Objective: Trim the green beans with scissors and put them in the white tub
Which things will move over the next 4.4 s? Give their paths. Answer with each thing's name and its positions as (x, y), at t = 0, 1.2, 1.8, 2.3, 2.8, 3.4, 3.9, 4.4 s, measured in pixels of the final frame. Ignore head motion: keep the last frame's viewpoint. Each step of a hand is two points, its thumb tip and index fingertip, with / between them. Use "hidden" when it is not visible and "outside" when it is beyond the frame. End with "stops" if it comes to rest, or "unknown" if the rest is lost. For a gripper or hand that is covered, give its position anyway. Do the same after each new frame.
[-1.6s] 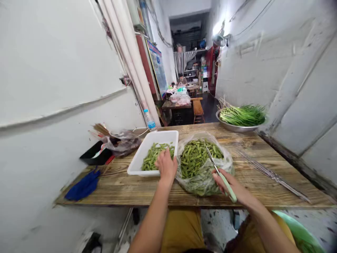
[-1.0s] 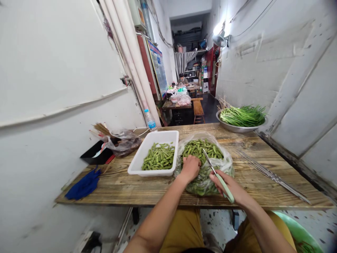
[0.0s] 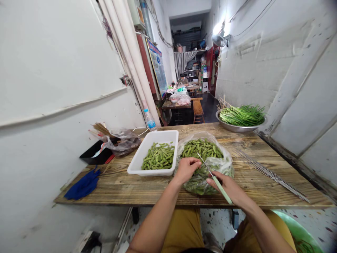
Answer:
green bean pod: hidden hidden hidden (192, 159) (198, 161) (198, 161) (181, 155) hidden
left hand: (201, 163)/(202, 164) (202, 164)/(198, 164) (196, 163)/(198, 165) (197, 160)/(196, 152) (202, 162)/(201, 161) (200, 158)/(196, 158) (184, 155)/(183, 155) (201, 164)/(202, 161)

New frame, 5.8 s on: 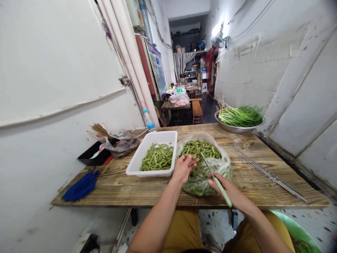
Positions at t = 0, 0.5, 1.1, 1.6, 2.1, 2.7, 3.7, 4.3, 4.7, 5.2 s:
green bean pod: (192, 160) (196, 165) (177, 156) hidden hidden hidden hidden hidden hidden hidden
green bean pod: hidden hidden hidden hidden (197, 162) (195, 164) (166, 151) hidden hidden hidden
left hand: (194, 155)/(192, 157) (199, 161)/(198, 162) (179, 156)/(180, 154) (193, 164)/(191, 164) (201, 164)/(201, 161) (196, 159)/(193, 159) (170, 155)/(168, 149) (189, 159)/(192, 158) (198, 164)/(199, 163) (197, 160)/(193, 158)
right hand: (209, 181)/(209, 181) (208, 179)/(209, 179) (205, 179)/(208, 181) (209, 177)/(213, 187) (207, 180)/(209, 185) (208, 178)/(209, 182) (211, 172)/(208, 177) (208, 177)/(211, 185) (206, 182)/(207, 184) (209, 177)/(209, 180)

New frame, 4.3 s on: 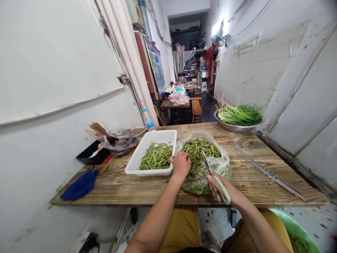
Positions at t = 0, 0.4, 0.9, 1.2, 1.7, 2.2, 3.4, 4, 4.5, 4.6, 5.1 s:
green bean pod: hidden (194, 162) (192, 161) (195, 161) (197, 164) (162, 154) hidden hidden hidden hidden hidden
left hand: (189, 158)/(191, 157) (197, 163)/(199, 162) (196, 159)/(193, 158) (198, 158)/(191, 157) (200, 162)/(193, 163) (168, 154)/(166, 150) (201, 164)/(199, 163) (196, 161)/(195, 161) (199, 164)/(199, 164) (199, 165)/(199, 166) (178, 152)/(179, 149)
right hand: (207, 176)/(210, 184) (205, 181)/(206, 183) (208, 176)/(208, 179) (208, 176)/(210, 186) (206, 176)/(210, 185) (207, 174)/(207, 179) (205, 180)/(205, 181) (206, 180)/(206, 183) (204, 182)/(204, 183) (203, 183)/(205, 184) (208, 175)/(207, 179)

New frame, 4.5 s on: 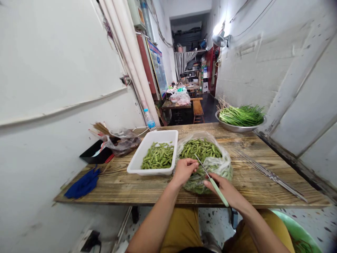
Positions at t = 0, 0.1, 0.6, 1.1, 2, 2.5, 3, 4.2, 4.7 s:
green bean pod: hidden hidden hidden (193, 152) (198, 162) (196, 162) (192, 158) hidden hidden
left hand: (199, 164)/(200, 164) (200, 165)/(200, 165) (179, 152)/(180, 149) (194, 154)/(195, 153) (201, 163)/(199, 162) (199, 157)/(193, 160) (192, 156)/(186, 160) (192, 161)/(193, 159) (198, 160)/(198, 161)
right hand: (205, 182)/(205, 183) (204, 183)/(205, 184) (209, 175)/(207, 178) (209, 175)/(208, 180) (204, 181)/(208, 184) (207, 177)/(207, 185) stops

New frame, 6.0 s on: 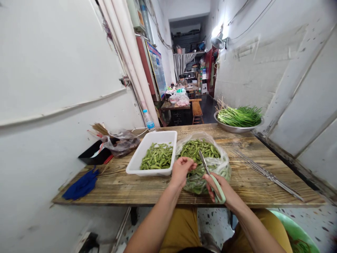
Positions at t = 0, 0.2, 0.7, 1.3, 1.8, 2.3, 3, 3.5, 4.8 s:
green bean pod: (193, 164) (164, 148) hidden hidden hidden hidden hidden hidden hidden
left hand: (190, 158)/(189, 159) (169, 152)/(168, 145) (189, 161)/(191, 162) (198, 161)/(197, 161) (198, 160)/(195, 157) (199, 160)/(196, 160) (188, 158)/(187, 160) (197, 162)/(199, 164) (182, 157)/(184, 154)

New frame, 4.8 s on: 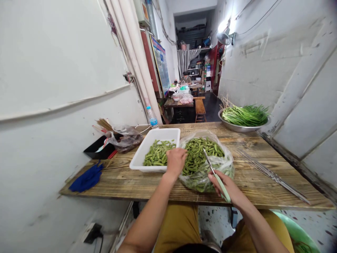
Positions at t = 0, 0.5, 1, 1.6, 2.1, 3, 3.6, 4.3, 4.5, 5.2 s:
green bean pod: hidden hidden hidden hidden hidden hidden (196, 159) (194, 160) (197, 160) (168, 148)
left hand: (185, 154)/(187, 152) (197, 162)/(198, 162) (200, 163)/(201, 162) (198, 158)/(196, 157) (202, 159)/(199, 160) (195, 166)/(196, 168) (199, 160)/(199, 158) (198, 155)/(196, 156) (200, 158)/(198, 159) (169, 149)/(168, 145)

